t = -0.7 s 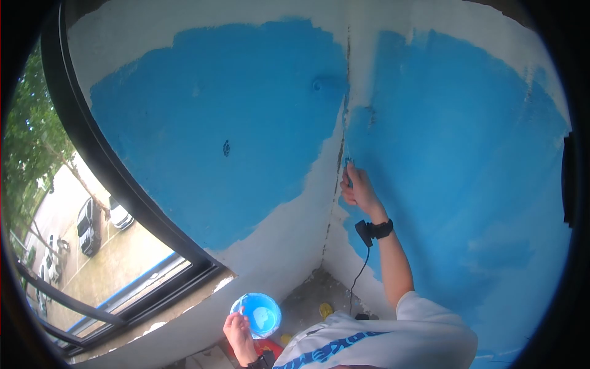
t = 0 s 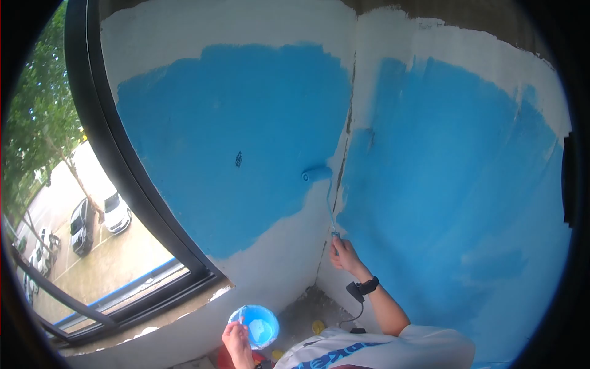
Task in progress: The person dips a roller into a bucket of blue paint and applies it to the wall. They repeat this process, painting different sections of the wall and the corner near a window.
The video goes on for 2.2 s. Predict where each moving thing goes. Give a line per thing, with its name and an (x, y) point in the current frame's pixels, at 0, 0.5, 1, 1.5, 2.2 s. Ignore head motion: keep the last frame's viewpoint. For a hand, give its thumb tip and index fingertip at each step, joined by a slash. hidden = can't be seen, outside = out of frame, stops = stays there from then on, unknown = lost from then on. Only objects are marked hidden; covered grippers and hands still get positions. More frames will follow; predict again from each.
small blue paint roller: (329, 192) (349, 97) (315, 190) (322, 114) (307, 218)
left hand: (241, 324)/(240, 323) (234, 329)/(233, 327) (230, 332)/(229, 330) stops
right hand: (338, 236)/(337, 251) (360, 154)/(357, 177) (316, 237)/(317, 252) (328, 177)/(331, 198) (313, 260)/(316, 274)

